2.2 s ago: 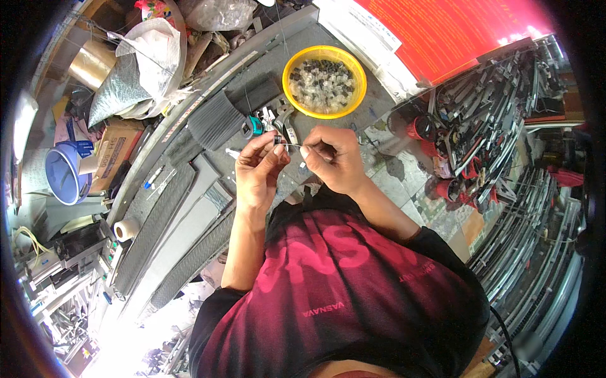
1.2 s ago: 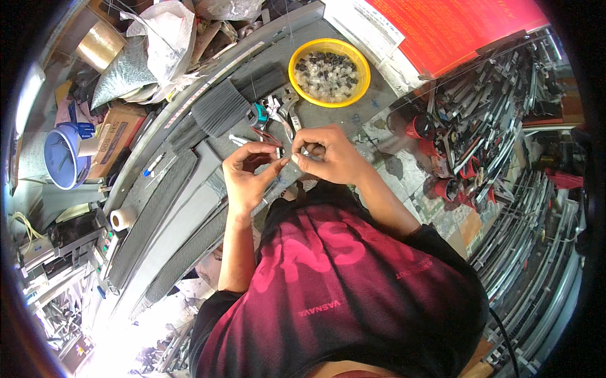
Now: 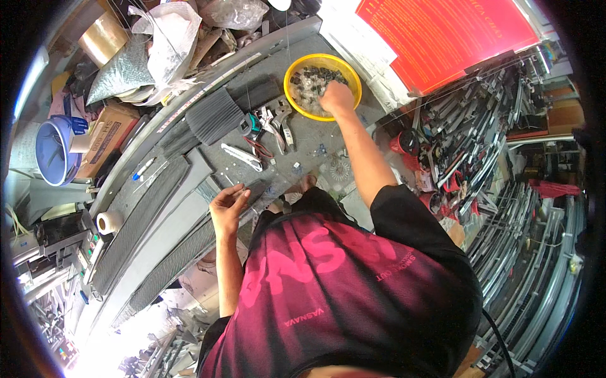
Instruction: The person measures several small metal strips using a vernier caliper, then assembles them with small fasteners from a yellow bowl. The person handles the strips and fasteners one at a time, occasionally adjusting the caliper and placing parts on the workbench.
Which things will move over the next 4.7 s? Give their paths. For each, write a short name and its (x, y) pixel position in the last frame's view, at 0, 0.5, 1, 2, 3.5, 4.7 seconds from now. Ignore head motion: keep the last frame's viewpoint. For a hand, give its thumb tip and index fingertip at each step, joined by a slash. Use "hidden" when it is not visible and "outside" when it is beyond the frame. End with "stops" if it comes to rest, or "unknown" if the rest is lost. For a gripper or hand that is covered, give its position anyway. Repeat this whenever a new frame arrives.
small black plastic clip: (242, 190) (255, 163) (258, 155) (232, 168) (237, 189) (243, 175)
long thin grey cord: hidden hidden (310, 140) (280, 155) (287, 169) (286, 174)
left hand: (247, 193)/(242, 185) (257, 170)/(253, 162) (255, 162)/(261, 146) (232, 174)/(229, 164) (244, 202)/(236, 181) (250, 181)/(239, 169)
right hand: (316, 95)/(323, 93) (310, 93)/(318, 93) (300, 145)/(299, 142) (270, 159)/(269, 159) (269, 176)/(273, 181) (262, 183)/(276, 198)

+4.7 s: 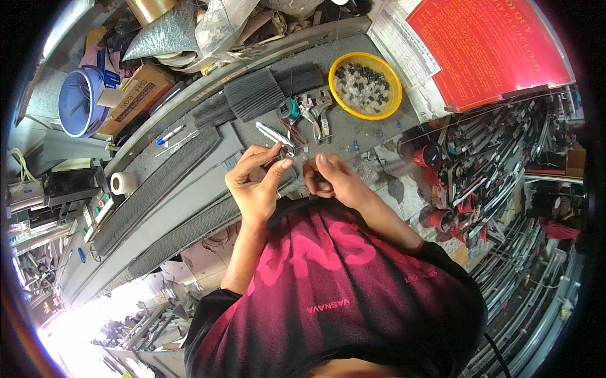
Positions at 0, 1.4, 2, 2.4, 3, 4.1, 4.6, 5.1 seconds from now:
small black plastic clip: (283, 154) (295, 161) (283, 165) (262, 171) (270, 180) (283, 177) (278, 195) (287, 194)
long thin grey cord: (327, 161) hidden hidden (297, 177) (281, 183) (291, 175) (285, 189) (288, 189)
left hand: (289, 162)/(281, 148) (288, 161)/(295, 151) (281, 166)/(285, 157) (249, 179)/(261, 159) (257, 190)/(269, 170) (281, 184)/(282, 180) (276, 200)/(278, 201) (287, 195)/(287, 197)
right hand: (303, 165)/(312, 182) (309, 161)/(304, 143) (293, 174)/(292, 168) (294, 182)/(300, 178) (282, 191)/(290, 186) (287, 177)/(282, 185) (282, 190)/(288, 187) (285, 190)/(290, 185)

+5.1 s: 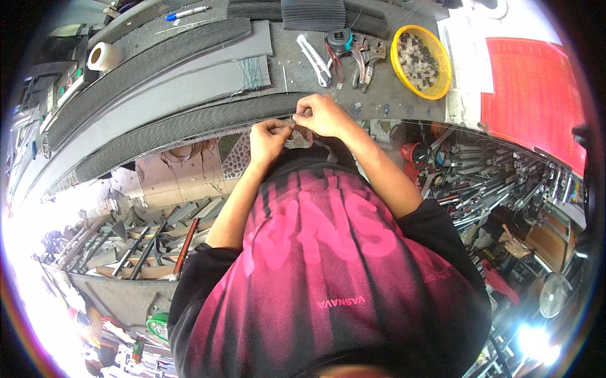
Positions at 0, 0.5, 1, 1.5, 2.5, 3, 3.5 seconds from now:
small black plastic clip: (291, 126) (290, 127) (290, 125) (290, 126) (300, 149) (287, 137) (285, 120)
long thin grey cord: (296, 120) (296, 122) (295, 120) (294, 121) (294, 136) (292, 133) (316, 127)
left hand: (291, 126)/(290, 129) (290, 130)/(287, 129) (290, 129)/(286, 127) (291, 127)/(288, 127) (297, 150)/(296, 151) (287, 134)/(287, 139) (281, 130)/(281, 123)
right hand: (295, 120)/(301, 117) (295, 123)/(300, 120) (294, 118)/(301, 116) (293, 120)/(299, 117) (291, 137)/(294, 133) (295, 147)/(295, 141) (276, 78)/(283, 76)

